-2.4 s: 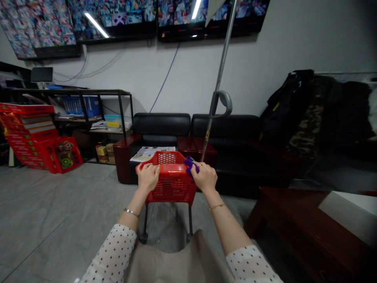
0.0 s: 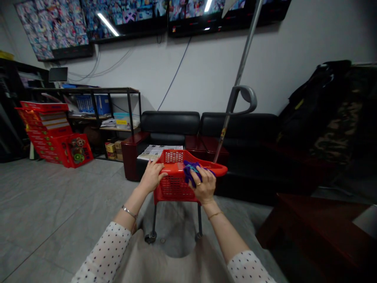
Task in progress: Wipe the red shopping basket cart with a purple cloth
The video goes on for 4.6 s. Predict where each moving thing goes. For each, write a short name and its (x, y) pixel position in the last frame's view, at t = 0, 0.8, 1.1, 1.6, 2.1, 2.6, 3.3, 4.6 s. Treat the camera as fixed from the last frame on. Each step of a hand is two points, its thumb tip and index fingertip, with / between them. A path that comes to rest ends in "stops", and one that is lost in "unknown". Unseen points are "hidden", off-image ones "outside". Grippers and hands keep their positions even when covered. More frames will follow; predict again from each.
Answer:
purple cloth: (192, 172) (179, 169) (192, 162) (188, 164) (208, 166) (216, 165) (206, 164) (172, 169)
left hand: (166, 173)/(166, 167) (164, 170)/(165, 167) (168, 171)/(169, 168) (168, 171)/(170, 169) (169, 172)/(171, 170) (165, 170)/(167, 169) (167, 172)/(169, 168) (165, 181)/(168, 167)
right hand: (189, 177)/(189, 169) (179, 175)/(178, 165) (190, 164)/(191, 159) (189, 167)/(189, 161) (207, 167)/(207, 162) (215, 166)/(213, 163) (207, 165)/(205, 160) (171, 173)/(172, 165)

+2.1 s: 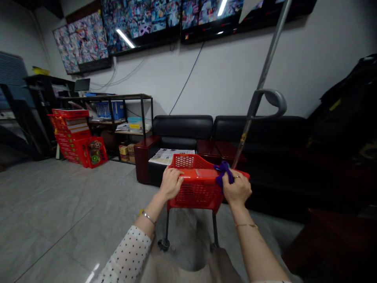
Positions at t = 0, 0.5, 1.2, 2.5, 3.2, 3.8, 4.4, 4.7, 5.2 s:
red shopping basket cart: (194, 186) (195, 184) (195, 184) (197, 184) (202, 184) (204, 195) (203, 196) (206, 205) (203, 200)
purple cloth: (224, 173) (233, 173) (221, 171) (186, 175) (225, 175) (261, 188) (275, 198) (284, 186) (220, 192)
left hand: (182, 177)/(184, 176) (178, 175)/(180, 174) (180, 177)/(182, 173) (178, 187)/(181, 173) (197, 188)/(192, 178) (204, 194)/(202, 186) (223, 204)/(216, 192) (201, 206)/(197, 197) (195, 204)/(189, 202)
right hand: (223, 174)/(223, 169) (232, 173)/(230, 170) (223, 172)/(220, 167) (184, 179)/(185, 170) (227, 177)/(227, 173) (268, 188)/(261, 184) (277, 198)/(274, 194) (285, 188)/(288, 187) (219, 197)/(224, 194)

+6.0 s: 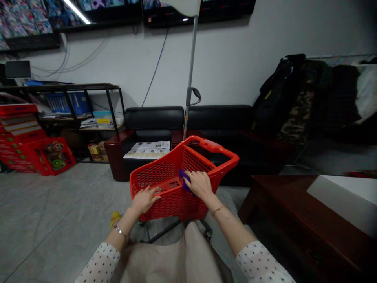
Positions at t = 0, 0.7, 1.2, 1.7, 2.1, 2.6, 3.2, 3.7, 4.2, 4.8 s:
purple cloth: (185, 178) (197, 175) (181, 183) (177, 184) (204, 172) (182, 185) (179, 191) (190, 185) (196, 210) (203, 215)
left hand: (161, 196)/(161, 188) (162, 196)/(161, 189) (162, 196)/(161, 189) (163, 195)/(160, 187) (162, 197)/(160, 190) (163, 198)/(158, 200) (169, 203)/(162, 210) (162, 212)/(155, 206) (178, 216)/(170, 215) (160, 193)/(153, 176)
right hand: (185, 177)/(186, 172) (195, 169)/(198, 173) (182, 176)/(185, 179) (179, 179)/(180, 181) (206, 168)/(206, 173) (183, 179)/(185, 183) (183, 184)/(184, 188) (190, 181)/(190, 186) (195, 204)/(195, 210) (199, 217)/(198, 215)

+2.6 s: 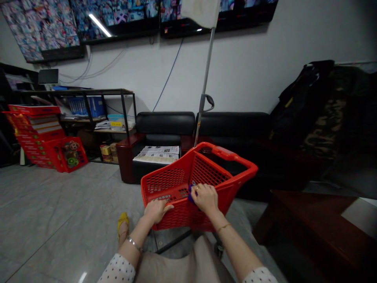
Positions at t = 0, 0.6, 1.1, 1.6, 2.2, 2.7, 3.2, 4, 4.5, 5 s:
red shopping basket cart: (190, 193) (188, 189) (191, 189) (189, 190) (185, 199) (175, 195) (175, 196) (174, 199) (172, 202) (173, 202)
purple cloth: (193, 193) (189, 200) (201, 195) (208, 222) (215, 229) (198, 240) (198, 228) (169, 239) (173, 246) (162, 245)
left hand: (173, 205)/(167, 206) (178, 211)/(171, 218) (171, 220)/(163, 213) (188, 226)/(179, 225) (168, 200)/(162, 181) (155, 197)/(149, 178) (159, 197)/(150, 182) (156, 197)/(150, 184) (154, 200)/(148, 185) (151, 201)/(145, 185)
right hand: (195, 187)/(196, 192) (194, 193)/(195, 197) (201, 189)/(201, 195) (207, 216)/(207, 223) (212, 230)/(210, 228) (175, 233)/(174, 233) (195, 234)/(192, 227) (159, 244)/(159, 238) (174, 254)/(173, 245) (160, 254)/(159, 246)

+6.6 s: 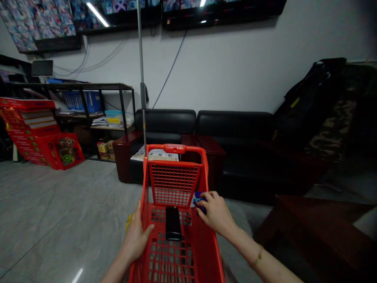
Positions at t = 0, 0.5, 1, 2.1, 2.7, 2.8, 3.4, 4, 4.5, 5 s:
red shopping basket cart: (176, 212) (174, 216) (176, 213) (183, 221) (185, 228) (185, 229) (182, 232) (179, 226) (180, 229) (181, 223)
purple cloth: (200, 201) (201, 210) (190, 165) (182, 167) (183, 173) (185, 174) (192, 176) (180, 170) (192, 173) (192, 176)
left hand: (148, 225)/(139, 202) (152, 193)/(144, 174) (150, 200)/(145, 176) (156, 207)/(156, 181) (154, 210)/(156, 185) (155, 212)/(156, 186) (153, 222)/(150, 194) (162, 187)/(162, 171) stops
right hand: (198, 204)/(197, 203) (204, 216)/(199, 213) (189, 162)/(190, 163) (180, 169)/(182, 165) (182, 173)/(183, 172) (184, 174)/(186, 172) (192, 176)/(193, 176) (176, 173)/(178, 173) (192, 175)/(193, 175) (192, 176)/(193, 175)

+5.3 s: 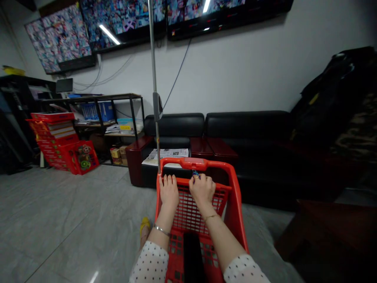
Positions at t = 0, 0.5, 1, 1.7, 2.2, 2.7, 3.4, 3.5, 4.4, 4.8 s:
red shopping basket cart: (196, 225) (192, 229) (189, 231) (189, 231) (186, 227) (185, 227) (185, 229) (187, 230) (187, 227) (191, 226)
purple cloth: (196, 175) (207, 174) (203, 177) (207, 180) (194, 175) (208, 175) (188, 174) (180, 174) (179, 176) (192, 176)
left hand: (174, 188)/(174, 175) (173, 191)/(171, 175) (170, 190)/(169, 175) (170, 191)/(168, 175) (171, 192)/(166, 175) (171, 192)/(166, 175) (170, 192)/(166, 175) stops
right hand: (194, 178)/(195, 178) (208, 178)/(208, 179) (201, 180)/(202, 180) (208, 179)/(207, 179) (192, 179)/(190, 178) (203, 180)/(201, 177) (186, 178)/(185, 179) (177, 180)/(176, 180) (174, 181)/(173, 179) (187, 181)/(187, 178)

